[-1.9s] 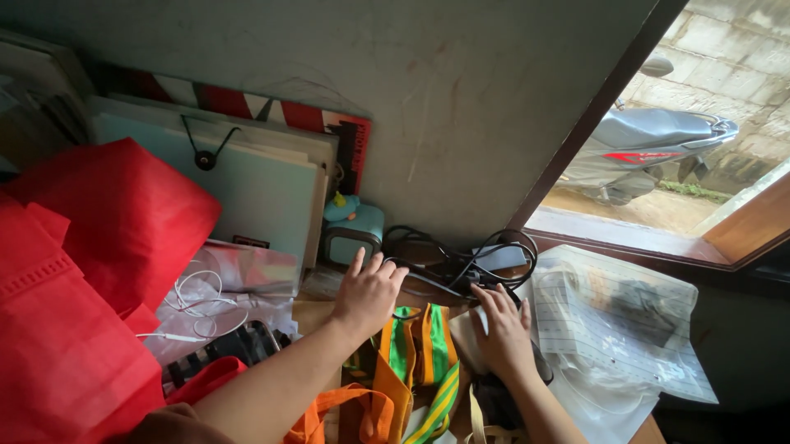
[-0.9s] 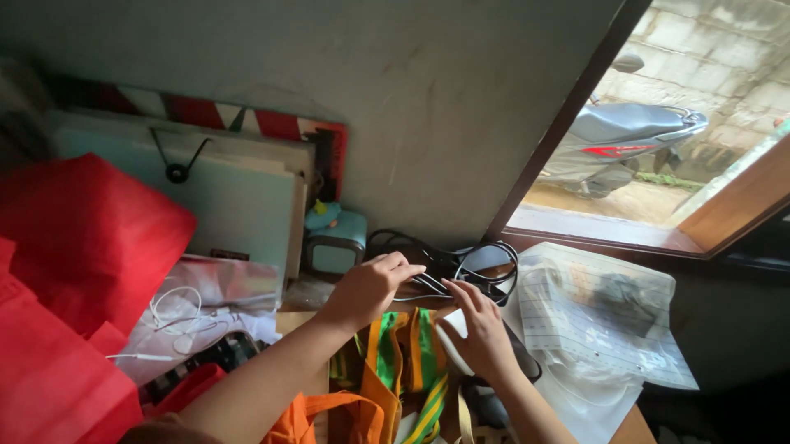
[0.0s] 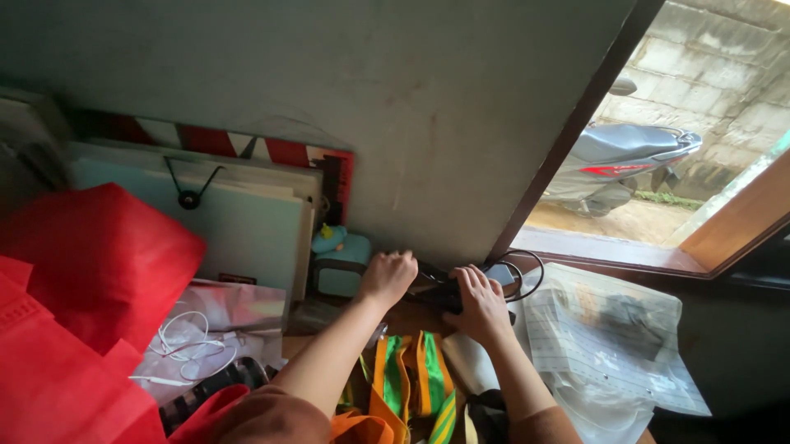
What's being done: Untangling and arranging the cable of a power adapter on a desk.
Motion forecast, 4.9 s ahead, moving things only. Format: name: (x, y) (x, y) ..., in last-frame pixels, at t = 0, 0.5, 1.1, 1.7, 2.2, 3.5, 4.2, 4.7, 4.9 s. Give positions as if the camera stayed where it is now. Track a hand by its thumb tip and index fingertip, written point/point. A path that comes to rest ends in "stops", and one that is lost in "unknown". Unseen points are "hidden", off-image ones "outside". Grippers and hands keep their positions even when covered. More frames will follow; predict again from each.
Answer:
black power adapter with cable: (449, 285) (448, 288) (451, 294) (450, 291) (450, 292) (454, 307) (466, 307) stops
left hand: (402, 266)/(404, 269) (424, 316)/(441, 271) (418, 296)/(426, 285) (419, 283)/(424, 278) (441, 323)/(439, 262) (440, 327)/(421, 279) (416, 321)/(429, 307) (420, 315)/(441, 287) (418, 313)/(428, 299)
right hand: (447, 320)/(453, 275) (448, 319)/(448, 274) (451, 330)/(454, 271) (450, 321)/(454, 274) (454, 314)/(464, 263) (488, 287)/(491, 262) (488, 283)/(484, 277) (484, 302)/(470, 266) (486, 298)/(469, 266)

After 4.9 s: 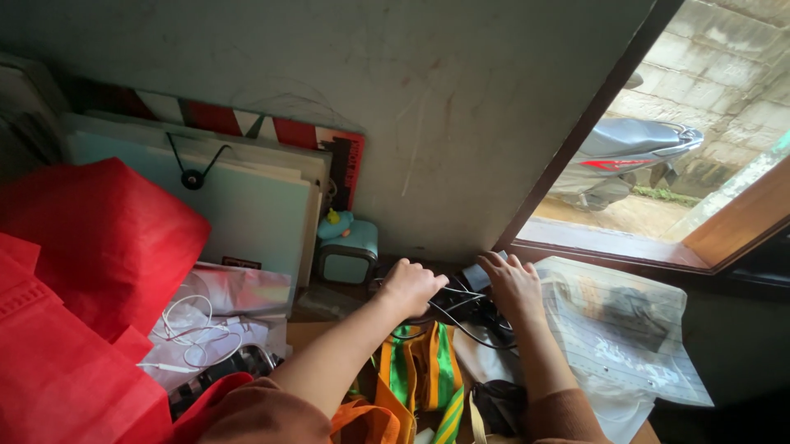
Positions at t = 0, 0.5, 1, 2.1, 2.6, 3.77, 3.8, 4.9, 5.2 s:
black power adapter with cable: (476, 294) (507, 257) (498, 259) (482, 221) (476, 220) (411, 179) (414, 180) (418, 204) (415, 213)
left hand: (424, 302)/(434, 288) (423, 286)/(439, 279) (469, 286)/(467, 241) (475, 245)/(464, 236) (473, 241)/(467, 231) (408, 179)/(418, 188) (409, 180)/(418, 189) (414, 222)/(387, 185) (411, 232)/(387, 193)
right hand: (494, 288)/(478, 256) (522, 259)/(519, 236) (508, 266)/(506, 250) (450, 279)/(466, 234) (434, 284)/(458, 243) (424, 295)/(428, 293) (424, 296)/(428, 294) (506, 277)/(506, 259) (497, 273)/(510, 276)

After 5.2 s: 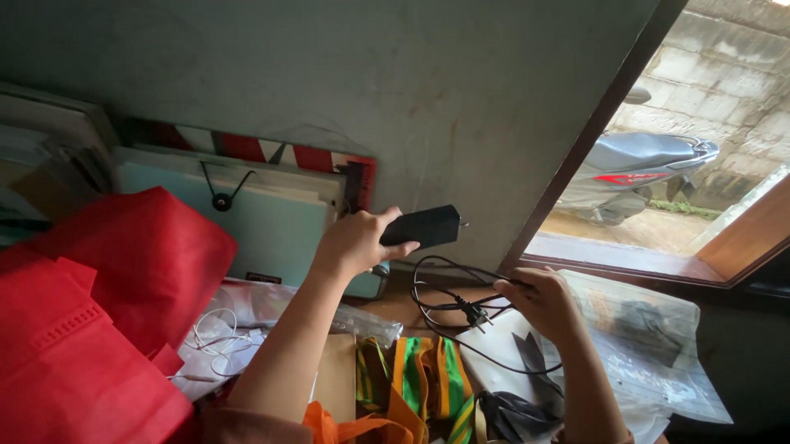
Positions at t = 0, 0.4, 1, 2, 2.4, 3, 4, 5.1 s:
black power adapter with cable: (422, 231) (430, 242) (453, 274) (499, 321) (497, 323) (494, 299) (442, 229) (440, 298)
left hand: (418, 248)/(396, 213) (426, 260)/(405, 222) (448, 276)/(426, 256) (483, 316)/(461, 293) (480, 341)/(463, 296) (478, 323)/(458, 269) (435, 241)/(408, 218) (437, 285)/(410, 293)
right hand: (499, 285)/(511, 288) (503, 294)/(513, 283) (533, 276)/(540, 265) (560, 258)/(559, 252) (538, 264)/(534, 262) (451, 304)/(453, 301) (438, 300)/(449, 305) (469, 301)/(470, 294)

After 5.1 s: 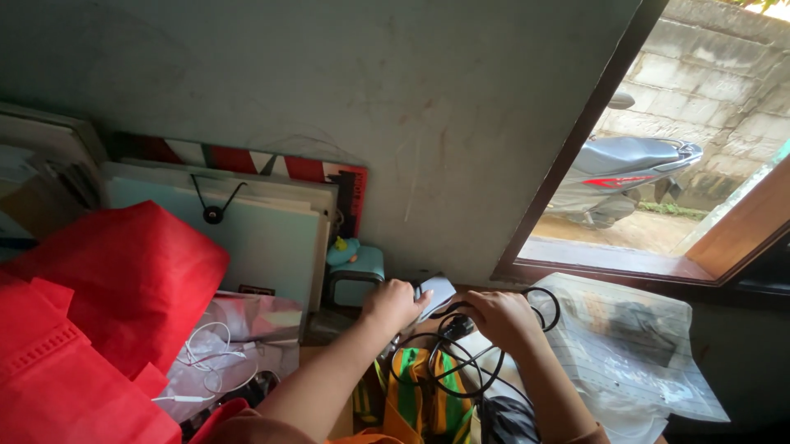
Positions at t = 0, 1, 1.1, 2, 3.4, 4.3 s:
black power adapter with cable: (434, 306) (457, 327) (461, 325) (451, 320) (454, 317) (450, 329)
left hand: (432, 293)/(405, 302) (465, 315)/(456, 310) (463, 315)/(454, 308) (433, 288)/(423, 284) (410, 267)/(415, 262) (443, 259)/(452, 255)
right hand: (463, 308)/(464, 301) (482, 310)/(480, 301) (485, 312)/(485, 303) (542, 281)/(563, 267) (536, 290)/(532, 283) (477, 316)/(466, 291)

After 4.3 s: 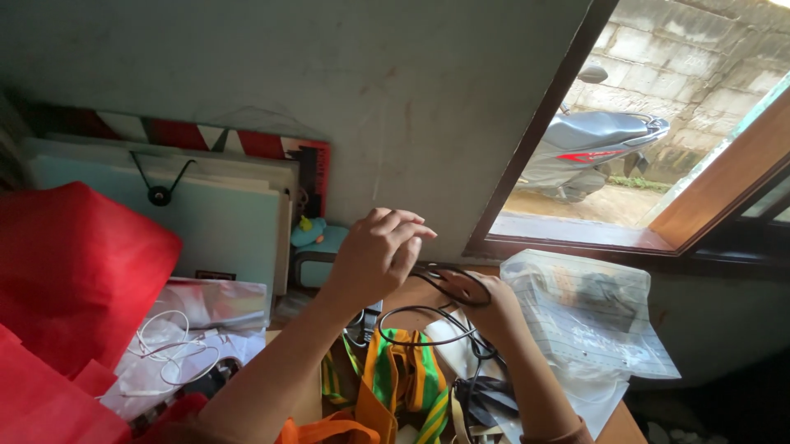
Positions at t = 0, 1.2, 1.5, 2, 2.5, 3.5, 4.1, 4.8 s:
black power adapter with cable: (426, 311) (412, 316) (405, 302) (403, 299) (406, 300) (411, 313) (399, 296) (404, 294)
left hand: (418, 239)/(427, 235) (420, 262)/(415, 267) (388, 228)/(391, 230) (363, 198)/(359, 221) (376, 207)/(371, 194) (430, 257)/(441, 254) (329, 179)/(329, 183) (348, 213)/(351, 219)
right hand: (453, 297)/(442, 271) (471, 276)/(464, 276) (471, 276)/(465, 284) (508, 265)/(499, 267) (496, 262)/(488, 259) (470, 281)/(467, 285) (490, 269)/(489, 276) (547, 250)/(554, 248)

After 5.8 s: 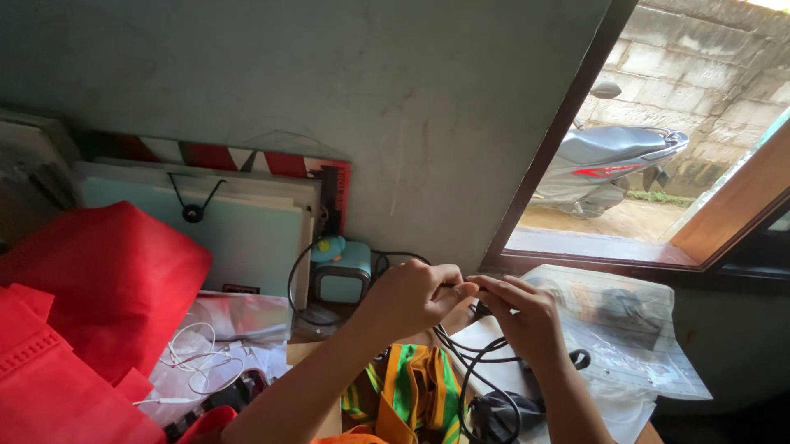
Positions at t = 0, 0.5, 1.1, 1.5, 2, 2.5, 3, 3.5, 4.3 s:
black power adapter with cable: (438, 323) (412, 308) (412, 300) (412, 296) (400, 300) (404, 307) (416, 309) (421, 303) (450, 305)
left hand: (474, 292)/(456, 290) (419, 254)/(378, 263) (344, 210)/(316, 224) (355, 225)/(337, 233) (482, 321)/(484, 274) (466, 308)/(444, 297) (443, 284)/(413, 279) (420, 248)/(400, 248) (480, 318)/(462, 311)
right hand: (480, 295)/(476, 277) (480, 306)/(468, 283) (540, 280)/(538, 268) (540, 276)/(537, 267) (483, 307)/(477, 295) (491, 306)/(493, 302) (527, 310)/(529, 306) (610, 308)/(606, 299) (677, 317)/(671, 306)

